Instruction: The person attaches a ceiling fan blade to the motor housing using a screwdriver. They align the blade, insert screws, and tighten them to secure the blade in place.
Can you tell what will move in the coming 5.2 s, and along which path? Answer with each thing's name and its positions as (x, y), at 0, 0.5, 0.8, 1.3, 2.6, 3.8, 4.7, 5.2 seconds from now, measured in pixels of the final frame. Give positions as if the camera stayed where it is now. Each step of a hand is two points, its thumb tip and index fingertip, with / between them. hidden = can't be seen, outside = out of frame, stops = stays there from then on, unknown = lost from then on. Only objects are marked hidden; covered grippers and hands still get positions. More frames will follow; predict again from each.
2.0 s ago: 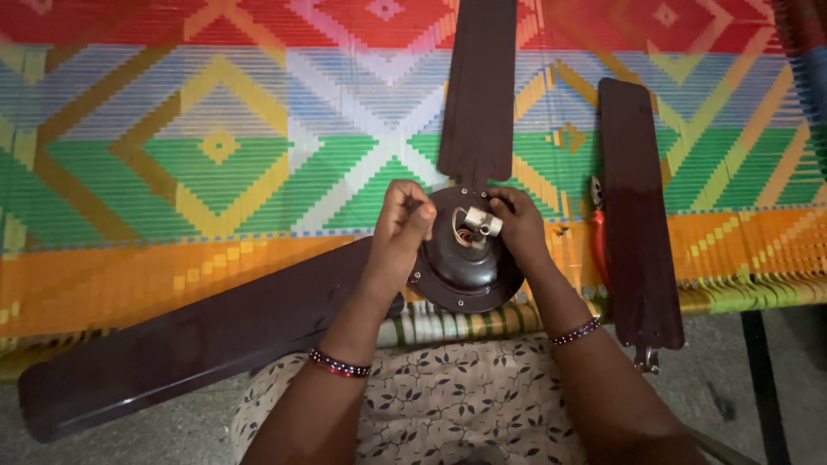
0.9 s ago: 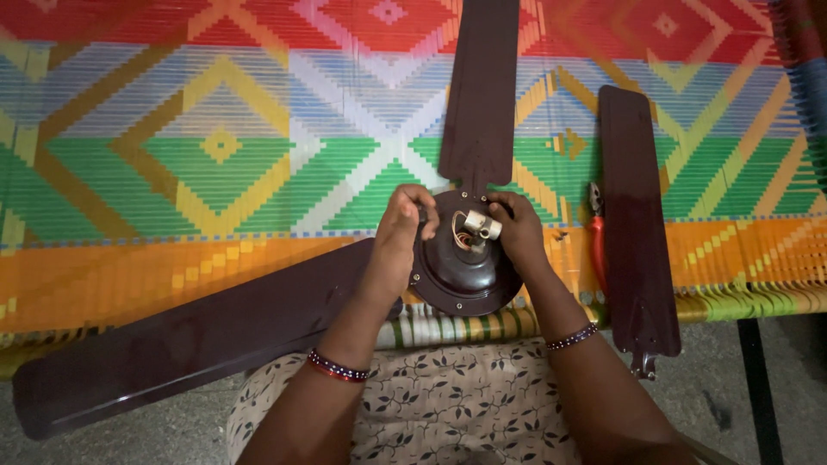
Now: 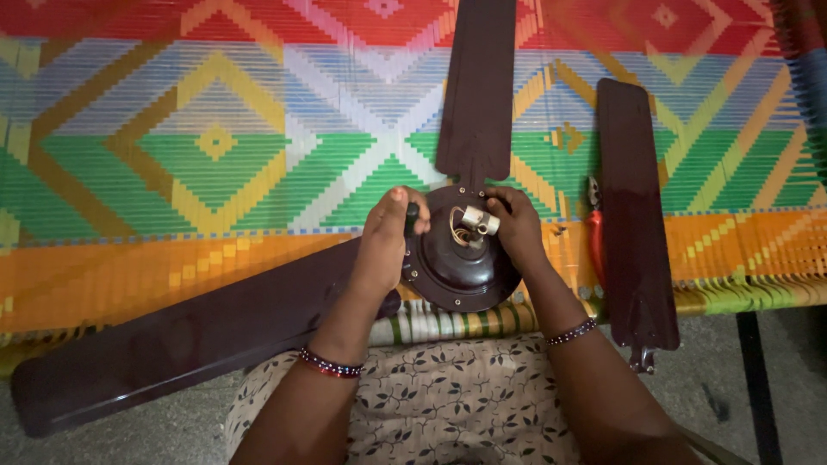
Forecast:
black-handled screwdriver: (411, 218) (415, 219) (417, 219) hidden (394, 219) hidden hidden hidden
left hand: (396, 190)/(421, 221) (420, 199)/(431, 204) (401, 193)/(433, 202) (409, 191)/(419, 198) (379, 198)/(401, 203) (401, 195)/(420, 203) (407, 196)/(407, 198) (368, 200)/(394, 213)

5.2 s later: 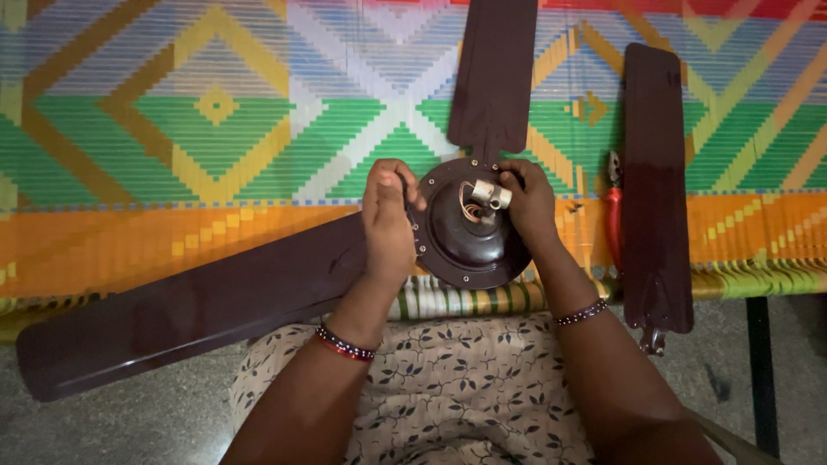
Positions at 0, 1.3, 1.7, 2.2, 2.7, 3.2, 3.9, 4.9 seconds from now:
brown ceiling fan with two blades: (472, 223) (471, 222) (471, 223) (471, 223) (472, 223) (473, 224) (470, 256) (470, 256)
black-handled screwdriver: hidden (409, 193) (410, 197) (386, 182) hidden hidden (417, 301) (561, 372)
left hand: (382, 171)/(408, 186) (394, 164)/(421, 181) (398, 166)/(417, 202) (408, 166)/(404, 165) (402, 169)/(420, 191) (419, 179)/(408, 203) (371, 264)/(411, 270) outside
right hand: (504, 175)/(505, 165) (504, 173)/(504, 164) (504, 174)/(504, 166) (505, 173)/(504, 164) (505, 173)/(505, 164) (507, 174)/(506, 165) (496, 301)/(489, 294) (553, 377)/(552, 367)

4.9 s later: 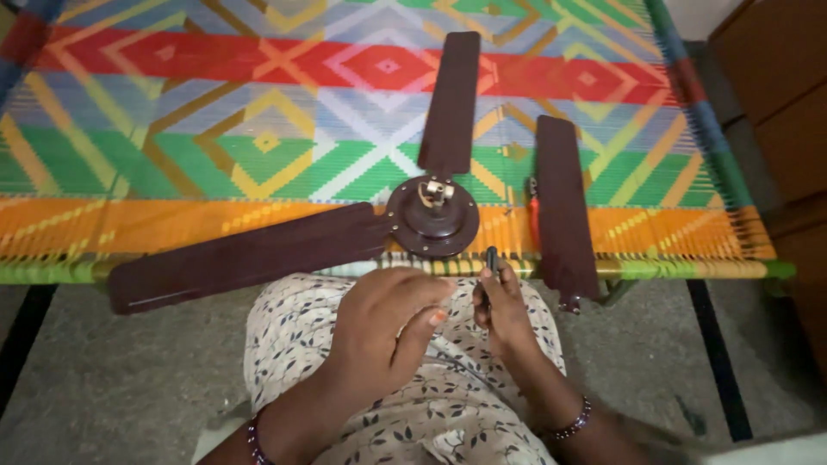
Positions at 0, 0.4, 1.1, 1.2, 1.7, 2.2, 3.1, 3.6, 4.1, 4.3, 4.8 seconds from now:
brown ceiling fan with two blades: (433, 218) (433, 218) (440, 217) (440, 219) (445, 232) (455, 250) (443, 251) (442, 245) (448, 258) (446, 258) (446, 250)
black-handled screwdriver: (491, 273) (509, 259) (492, 241) (491, 240) (501, 255) (534, 269) (507, 282) stops
left hand: (441, 308)/(449, 286) (402, 249)/(404, 235) (362, 210)/(352, 197) (362, 209)/(355, 206) (352, 213)/(353, 218) (341, 234)/(334, 249) (353, 234)/(345, 241) (351, 227)/(345, 236) (351, 233)/(339, 244) (351, 227)/(339, 241) (352, 218)/(344, 232)
right hand: (485, 274)/(486, 272) (492, 259)/(491, 259) (483, 231)/(478, 234) (479, 227)/(477, 229) (490, 248)/(484, 249) (515, 264)/(507, 264) (491, 279)/(493, 272) (492, 274)/(489, 262) (493, 282)/(489, 283) (493, 283)/(491, 278) (491, 276)/(493, 274)

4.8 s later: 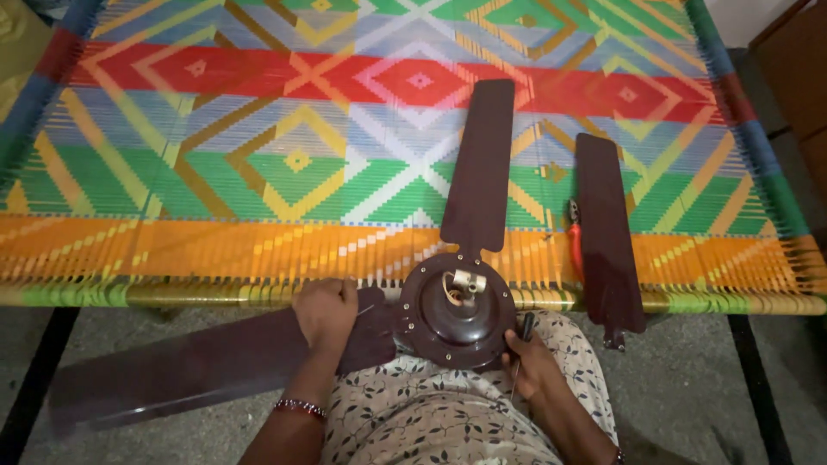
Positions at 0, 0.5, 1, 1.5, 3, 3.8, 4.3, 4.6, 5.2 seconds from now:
black-handled screwdriver: (523, 338) (525, 333) (561, 313) (458, 284) (438, 300) (449, 285) (450, 270) (451, 270) (442, 274)
left hand: (349, 277)/(340, 291) (359, 280)/(352, 286) (412, 331)/(408, 281) (411, 332)/(405, 281) (414, 340)/(403, 287) stops
right hand: (508, 330)/(510, 325) (509, 326)/(508, 316) (555, 319)/(566, 289) (461, 287)/(462, 267) (438, 308)/(430, 298) (444, 284)/(457, 264) (448, 268)/(459, 249) (445, 268)/(460, 250) (433, 277)/(441, 248)

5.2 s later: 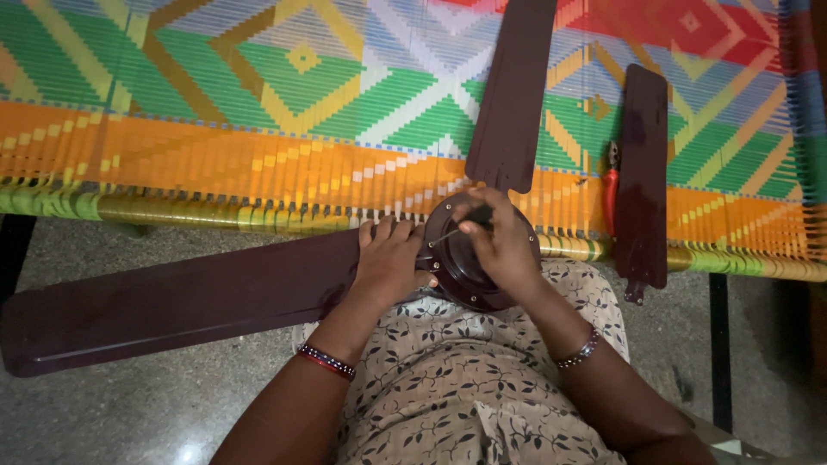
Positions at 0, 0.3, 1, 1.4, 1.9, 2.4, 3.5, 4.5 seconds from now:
black-handled screwdriver: (470, 220) (468, 217) (456, 227) (505, 212) (559, 189) (556, 185) (564, 182) (524, 163)
right hand: (461, 222)/(472, 190) (456, 231)/(463, 189) (438, 227)/(459, 209) (496, 213)/(513, 192) (560, 187)/(577, 166) (553, 185)/(561, 162) (560, 171)/(578, 167) (521, 164)/(527, 148)

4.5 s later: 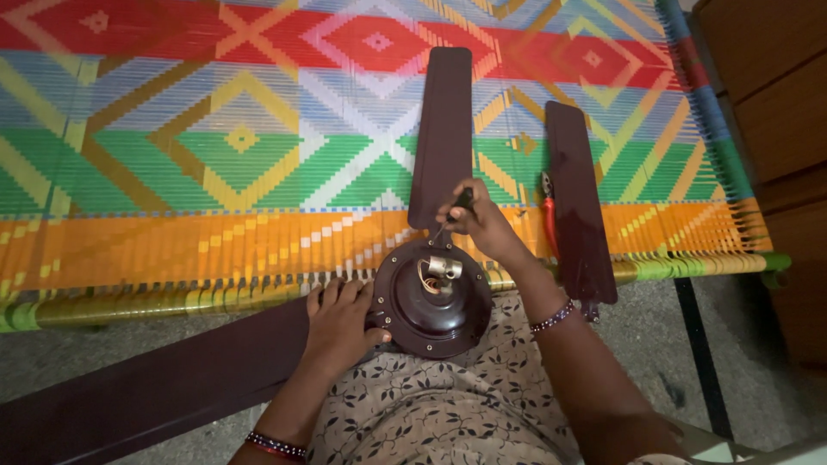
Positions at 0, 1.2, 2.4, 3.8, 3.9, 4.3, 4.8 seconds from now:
black-handled screwdriver: (456, 208) (461, 204) (455, 203) (472, 208) (470, 205) (464, 204) (477, 211)
right hand: (454, 210)/(457, 194) (445, 198)/(466, 187) (450, 206)/(452, 183) (459, 205)/(483, 179) (460, 202)/(479, 175) (454, 203)/(465, 187) (463, 195)/(486, 196)

